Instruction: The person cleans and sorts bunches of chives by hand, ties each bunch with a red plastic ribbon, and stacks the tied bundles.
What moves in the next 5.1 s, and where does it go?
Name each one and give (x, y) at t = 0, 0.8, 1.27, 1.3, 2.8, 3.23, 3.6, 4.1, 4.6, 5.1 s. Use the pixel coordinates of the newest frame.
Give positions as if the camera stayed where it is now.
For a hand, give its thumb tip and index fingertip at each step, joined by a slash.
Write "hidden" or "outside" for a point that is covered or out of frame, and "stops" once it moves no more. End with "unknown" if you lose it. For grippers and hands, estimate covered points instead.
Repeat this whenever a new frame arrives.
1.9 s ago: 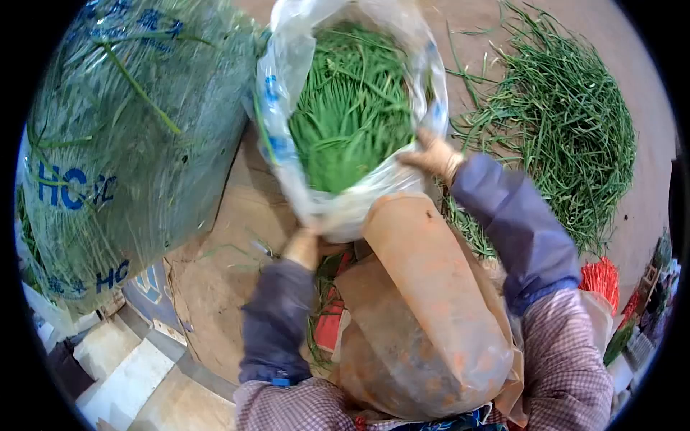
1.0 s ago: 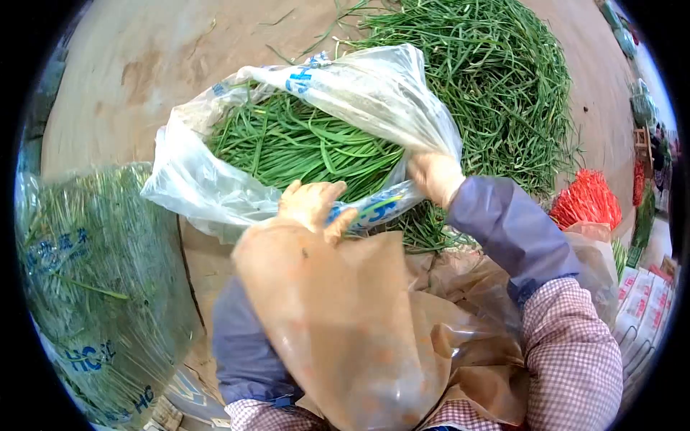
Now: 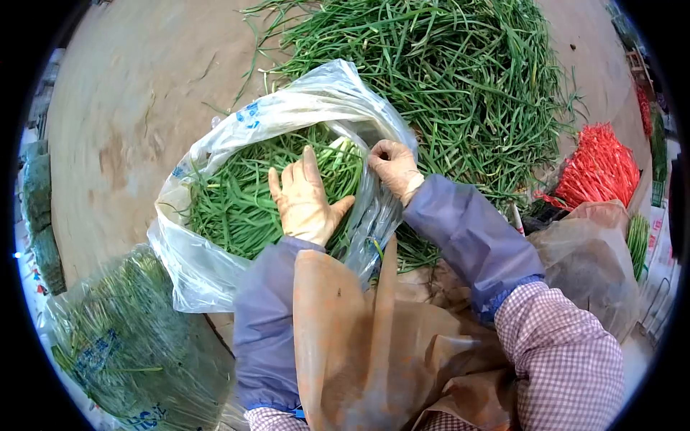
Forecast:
open white plastic bag of chives: (278, 189) (287, 269) stops
bunch of green chives: (323, 178) (291, 211) (262, 268) (259, 273) (394, 171) hidden outside outside outside (415, 380)
left hand: (350, 202)/(308, 146) (293, 229)/(270, 198) (291, 270)/(245, 224) (290, 274)/(244, 231) (302, 263)/(285, 236) unknown
right hand: (366, 159)/(369, 160) (345, 229)/(353, 179) (256, 298)/(246, 232) (253, 306)/(237, 243) (533, 32)/(531, 6) unknown

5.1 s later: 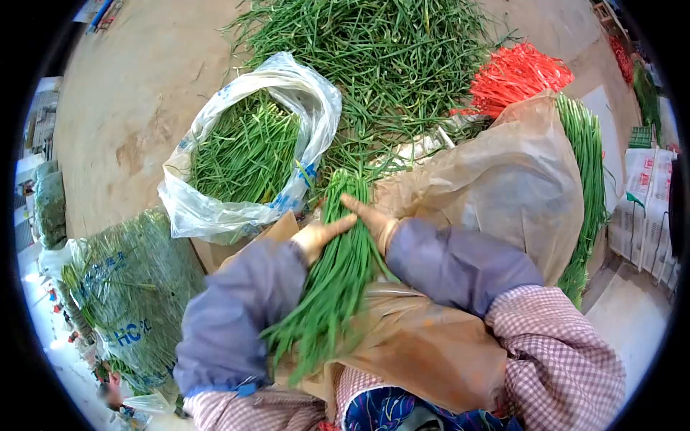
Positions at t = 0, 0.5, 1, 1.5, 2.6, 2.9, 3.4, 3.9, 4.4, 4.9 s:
bunch of green chives: (336, 264) (352, 200) (307, 310) (284, 326) (306, 331) (324, 310) (303, 361) (310, 307) (318, 319) (323, 354)
left hand: (353, 217)/(360, 228) (370, 216)/(316, 174) (346, 370)/(333, 345) (315, 395)/(313, 374) (329, 376)/(313, 350) (329, 378)/(304, 346) (293, 380)/(254, 353) (306, 364)/(261, 344) (306, 370)/(268, 348) (305, 370)/(286, 345)
right hand: (343, 198)/(328, 219) (342, 164)/(335, 159) (338, 244)/(316, 169) (336, 93)/(331, 99) (306, 299)/(289, 288) (392, 113)/(396, 89) (294, 356)/(279, 344) (438, 149)/(433, 83) (380, 268)/(362, 261) (325, 351)/(299, 335)

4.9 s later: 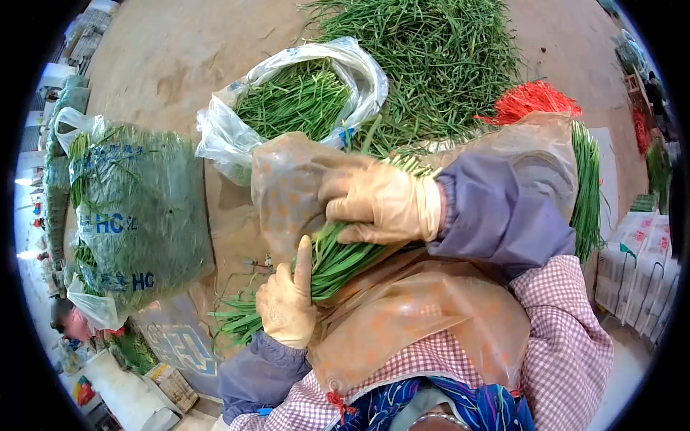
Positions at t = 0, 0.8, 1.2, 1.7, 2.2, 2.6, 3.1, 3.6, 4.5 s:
bunch of green chives: (336, 256) (354, 246) (345, 253) (360, 240) (361, 239) (358, 235) (353, 232) (349, 230) (338, 218)
left hand: (299, 294)/(301, 238) (299, 290)/(306, 243) (300, 299)/(284, 252) (306, 284)/(296, 251) (310, 281)/(298, 253) (307, 279)/(288, 254) (305, 274)/(286, 244) (307, 279)/(281, 243) (314, 282)/(285, 247)
right hand: (347, 240)/(328, 213) (379, 188)/(351, 140) (373, 139)/(365, 152) (430, 151)/(427, 121) (439, 122)/(431, 121) (381, 183)/(365, 167) (379, 156)/(379, 148) (390, 152)/(374, 161) (392, 174)/(386, 160)

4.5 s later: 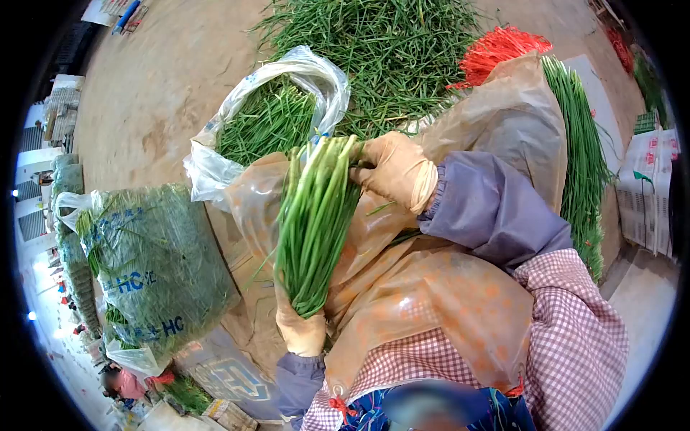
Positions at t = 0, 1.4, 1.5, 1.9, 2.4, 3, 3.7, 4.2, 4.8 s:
bunch of green chives: (315, 228) (329, 240) (325, 242) (322, 241) (323, 241) (333, 239) stops
left hand: (314, 292)/(277, 267) (339, 332)/(337, 306) (331, 336)/(336, 309) (341, 330)/(340, 305) (350, 327)/(349, 309) (351, 322)/(350, 302) (352, 322)/(347, 296) (334, 330)/(345, 303) (339, 333)/(344, 302)
right hand: (353, 173)/(345, 160) (345, 151)/(333, 157) (358, 111)/(356, 121) (352, 176)/(337, 141) (341, 210)/(331, 192) (355, 155)/(356, 153) (334, 228)/(337, 222) (353, 165)/(348, 158) (345, 170)/(338, 157)

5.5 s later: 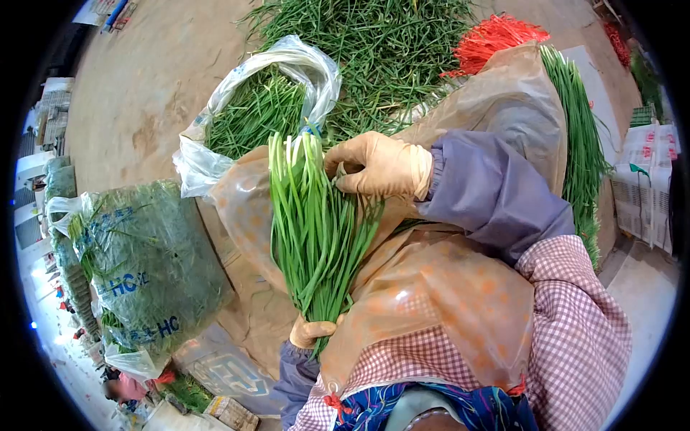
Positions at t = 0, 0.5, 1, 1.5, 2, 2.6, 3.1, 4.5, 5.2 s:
bunch of green chives: (319, 235) (324, 235) (324, 237) (315, 238) (303, 220) (355, 255) (364, 230) (360, 227) (358, 231)
left hand: (334, 327)/(340, 298) (334, 330)/(340, 301) (349, 326)/(344, 296) (323, 332)/(338, 310) (332, 317)/(324, 292) (280, 339)/(215, 257) (360, 240)/(350, 188) (353, 232)/(341, 192) (348, 229)/(335, 190)
right hand: (338, 187)/(324, 173) (376, 86)/(376, 78) (328, 175)/(325, 152) (401, 77)/(406, 47) (360, 136)/(334, 146) (345, 129)/(336, 174) (401, 121)/(395, 117) (410, 83)/(407, 70) (374, 189)/(371, 169)

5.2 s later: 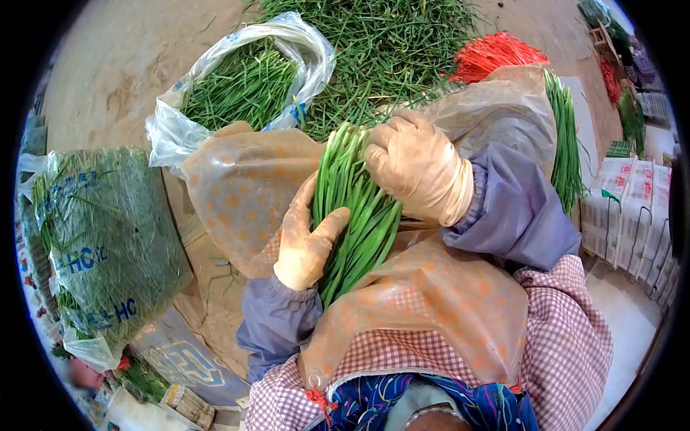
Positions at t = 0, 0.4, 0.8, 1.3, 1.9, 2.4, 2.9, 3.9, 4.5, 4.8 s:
left hand: (344, 213)/(332, 169) (351, 214)/(337, 169) (369, 228)/(349, 171) (345, 215)/(337, 173) (345, 208)/(336, 175) (333, 205)/(337, 179) (328, 204)/(336, 179) (318, 203)/(321, 174) stops
right hand: (375, 174)/(376, 152) (381, 168)/(384, 157) (463, 44)/(465, 35) (390, 183)/(396, 174) (449, 86)/(449, 64) (398, 181)/(396, 163) (371, 195)/(379, 173) (448, 158)/(438, 126) (451, 151)/(443, 168) (496, 112)/(481, 114)

